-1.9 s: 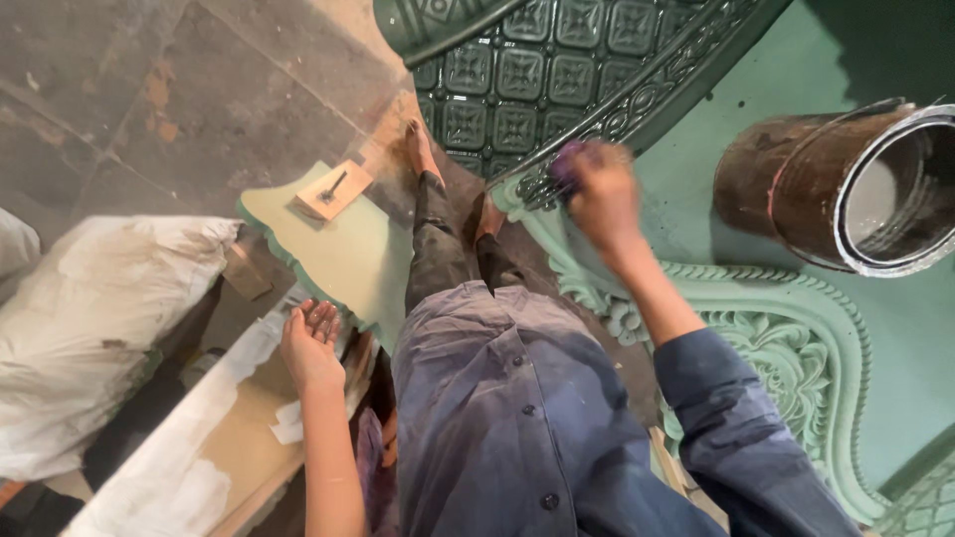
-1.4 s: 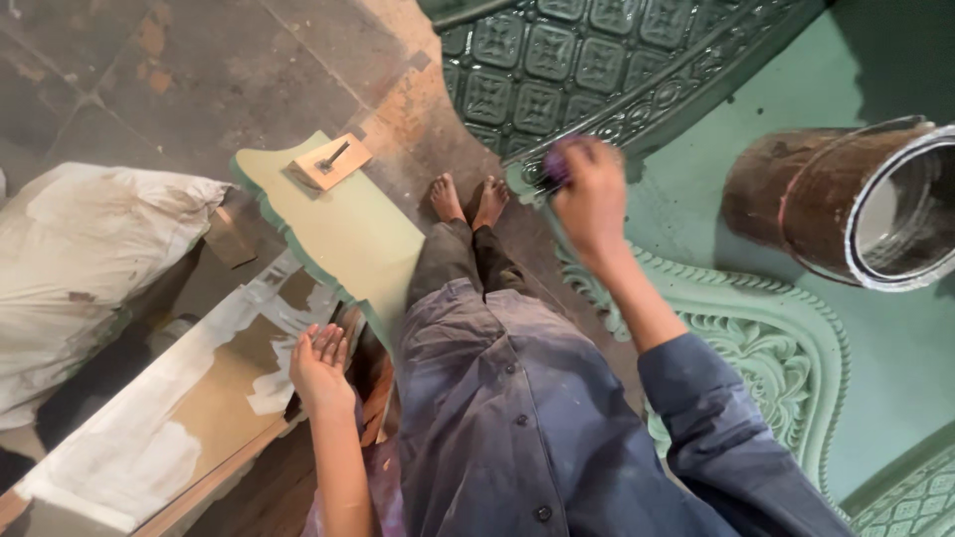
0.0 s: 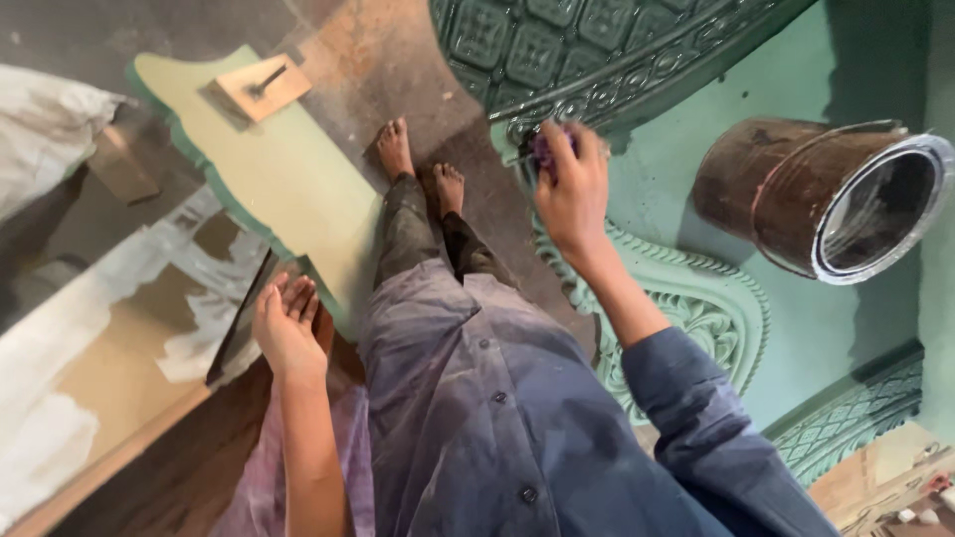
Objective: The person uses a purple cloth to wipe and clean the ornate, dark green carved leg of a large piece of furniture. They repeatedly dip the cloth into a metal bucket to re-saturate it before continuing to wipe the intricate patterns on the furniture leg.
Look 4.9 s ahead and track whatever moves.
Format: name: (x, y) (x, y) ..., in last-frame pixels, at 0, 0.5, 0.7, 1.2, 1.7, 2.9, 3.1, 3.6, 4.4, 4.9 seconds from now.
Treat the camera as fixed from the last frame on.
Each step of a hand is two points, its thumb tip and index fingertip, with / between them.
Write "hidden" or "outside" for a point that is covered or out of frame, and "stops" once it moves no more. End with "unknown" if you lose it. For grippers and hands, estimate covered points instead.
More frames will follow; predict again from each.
purple cloth: (549, 146) (521, 138) (518, 164) (476, 105) (479, 102) (502, 114) (497, 120) (480, 124) (601, 57) (581, 43)
left hand: (271, 289)/(285, 278) (283, 288)/(293, 277) (384, 225)/(383, 208) (448, 146)/(441, 115) (436, 146)/(429, 118) (434, 133)/(426, 106) (435, 129)/(429, 104) (445, 120)/(443, 99) (441, 120)/(442, 98) (437, 102)/(439, 84)
right hand: (554, 180)/(549, 142) (534, 179)/(520, 138) (533, 210)/(509, 168) (485, 151)/(464, 108) (482, 146)/(469, 107) (509, 160)/(479, 123) (511, 167)/(484, 137) (477, 156)/(465, 116) (595, 96)/(582, 59) (588, 86)/(572, 36)

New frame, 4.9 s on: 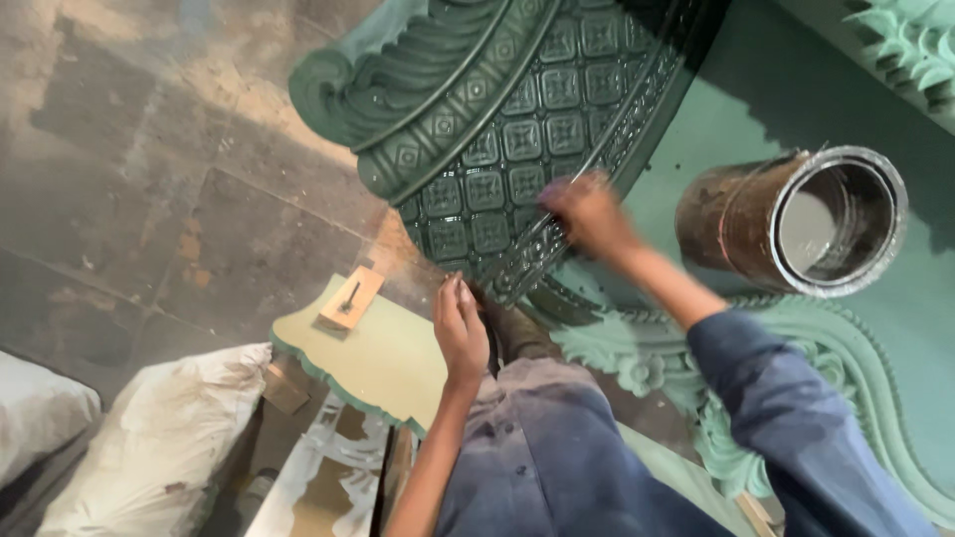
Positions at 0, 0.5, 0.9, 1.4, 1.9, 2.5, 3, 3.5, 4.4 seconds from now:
purple cloth: (555, 195) (484, 249) (629, 25) (534, 121) (432, 202) (563, 177) outside (490, 142) (614, 84)
left hand: (462, 290)/(459, 274) (460, 278)/(455, 260) (462, 275)/(454, 259) (439, 278)/(431, 264) (425, 273)/(415, 257) (434, 267)/(426, 252) (427, 191)/(428, 177) (386, 99)/(396, 87) (427, 75)/(441, 65)
right hand: (574, 221)/(545, 195) (506, 270)/(479, 246) (631, 62)/(624, 24) (553, 148)/(533, 123) (445, 237)/(425, 216) (541, 224)/(527, 196) (606, 22)/outside (514, 173)/(491, 131) (602, 98)/(617, 73)

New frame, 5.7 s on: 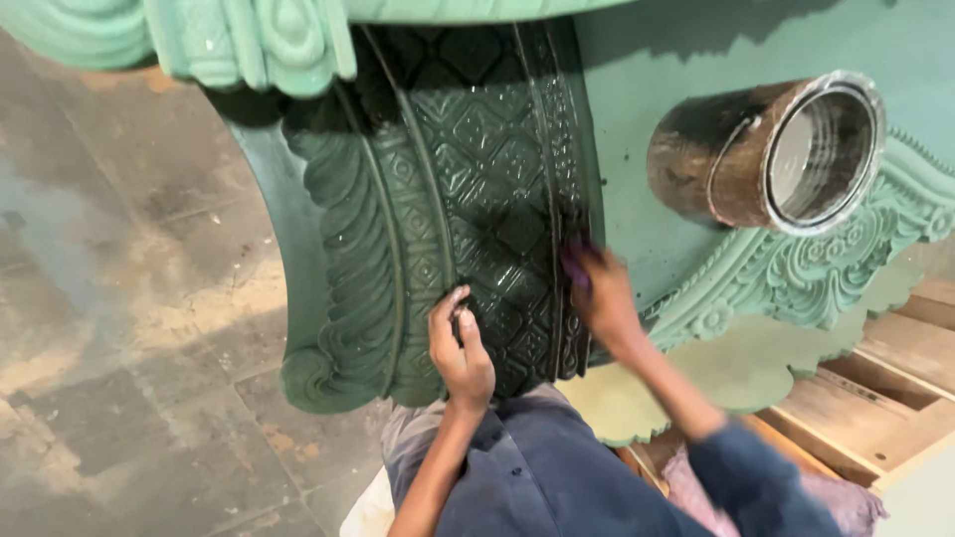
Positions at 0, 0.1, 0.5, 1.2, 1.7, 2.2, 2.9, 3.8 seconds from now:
purple cloth: (577, 263) (581, 280) (575, 88) (580, 218) (588, 302) (607, 319) (637, 348) (620, 341)
left hand: (463, 313)/(459, 290) (463, 311)/(459, 288) (476, 309)/(472, 288) (503, 323)/(504, 301) (497, 326)/(500, 303) (577, 324)/(577, 302) (623, 359)/(620, 319) (611, 339)/(606, 309)
right hand: (579, 275)/(573, 238) (582, 285)/(575, 259) (580, 123)/(576, 87) (577, 234)/(585, 214) (580, 305)/(590, 282) (621, 326)/(626, 307) (656, 352)/(658, 338) (641, 363)/(648, 357)

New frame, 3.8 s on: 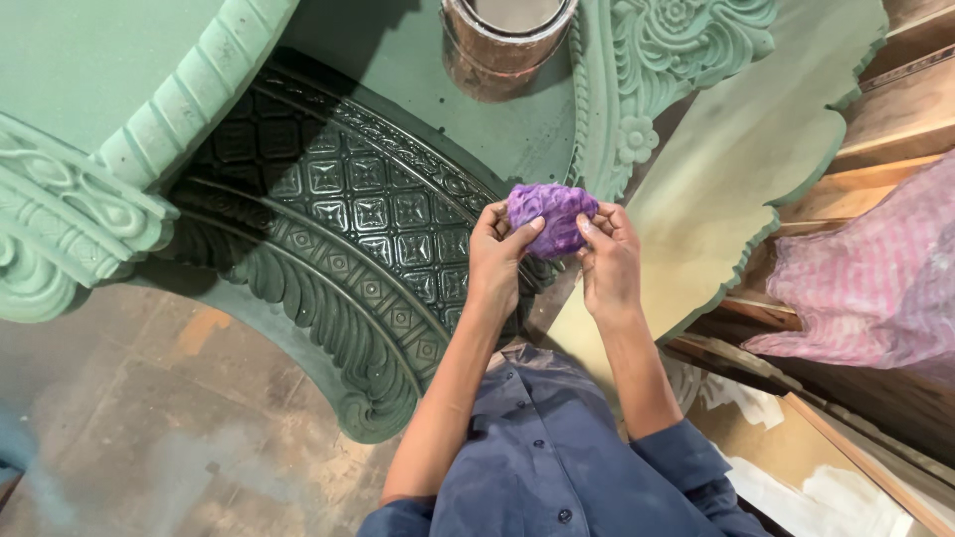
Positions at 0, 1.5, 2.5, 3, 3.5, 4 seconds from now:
purple cloth: (551, 218) (583, 223) (552, 268) (543, 277) (571, 275) (562, 247)
left hand: (537, 222)/(521, 203) (488, 231)/(481, 221) (469, 246)/(464, 238) (473, 252)/(467, 242) (502, 251)/(498, 242) (513, 252)/(509, 244)
right hand: (585, 220)/(587, 209) (569, 224)/(583, 191) (560, 289)/(548, 257) (555, 300)/(536, 270) (577, 287)/(564, 258) (572, 259)/(562, 243)

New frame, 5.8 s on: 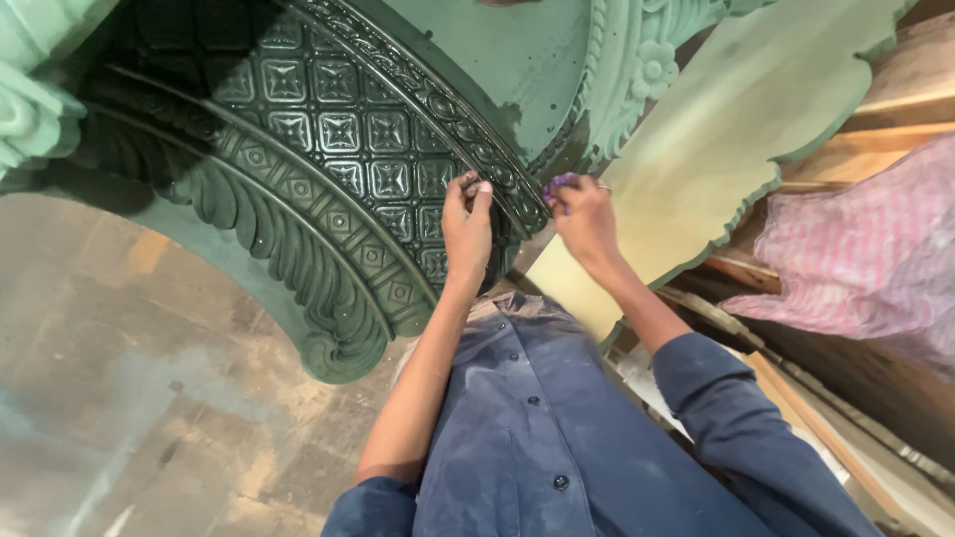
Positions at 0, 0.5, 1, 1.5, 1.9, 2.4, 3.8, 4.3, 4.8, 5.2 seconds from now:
purple cloth: (560, 188) (588, 166) (545, 191) (539, 209) (550, 174) (547, 178) (536, 192) (506, 164) (516, 171) (495, 135)
left hand: (484, 182)/(478, 173) (483, 176)/(474, 165) (480, 169)/(469, 158) (474, 174)/(465, 164) (466, 178)/(457, 167) (464, 182)/(453, 172) (449, 190)/(434, 179) (445, 189)/(430, 179) (451, 190)/(435, 180) (456, 192)/(440, 180)
right hand: (559, 198)/(557, 186) (584, 155)/(581, 147) (555, 200)/(548, 192) (557, 210)/(547, 189) (565, 182)/(546, 168) (551, 182)/(545, 160) (530, 188)/(527, 171) (521, 193)/(504, 154) (526, 192)/(518, 157) (496, 147)/(484, 123)

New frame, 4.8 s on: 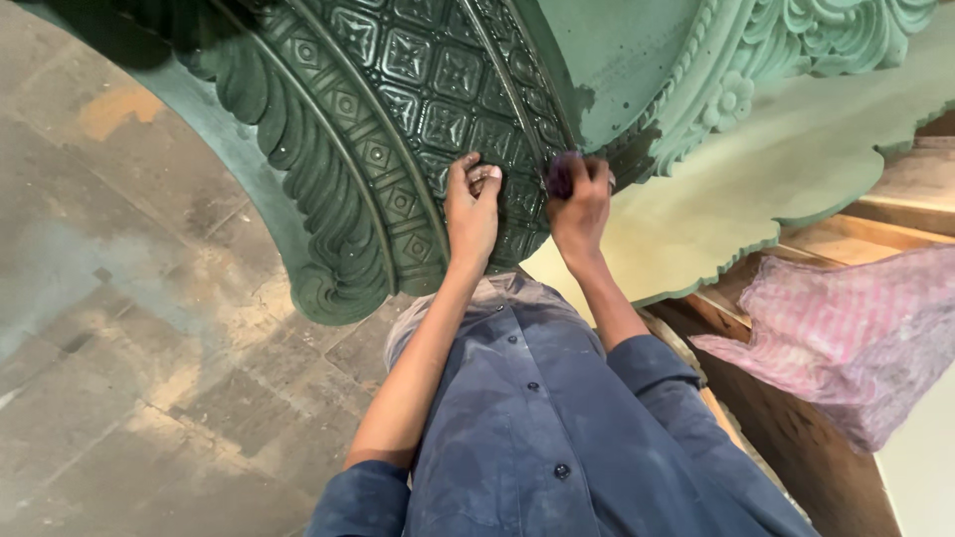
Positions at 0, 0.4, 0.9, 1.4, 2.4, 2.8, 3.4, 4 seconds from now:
purple cloth: (563, 173) (556, 131) (580, 132) (572, 132) (522, 83) outside outside outside
left hand: (495, 172)/(479, 156) (499, 175)/(484, 158) (498, 176)/(481, 160) (492, 173)/(476, 158) (454, 180)/(438, 168) (420, 183)/(401, 169) (396, 205)/(376, 190) (406, 204)/(378, 188)
right hand: (565, 196)/(570, 160) (552, 144)/(549, 117) (580, 139)/(580, 110) (569, 154)/(569, 124) (518, 85)/(501, 59) (441, 16)/outside outside (479, 6)/outside

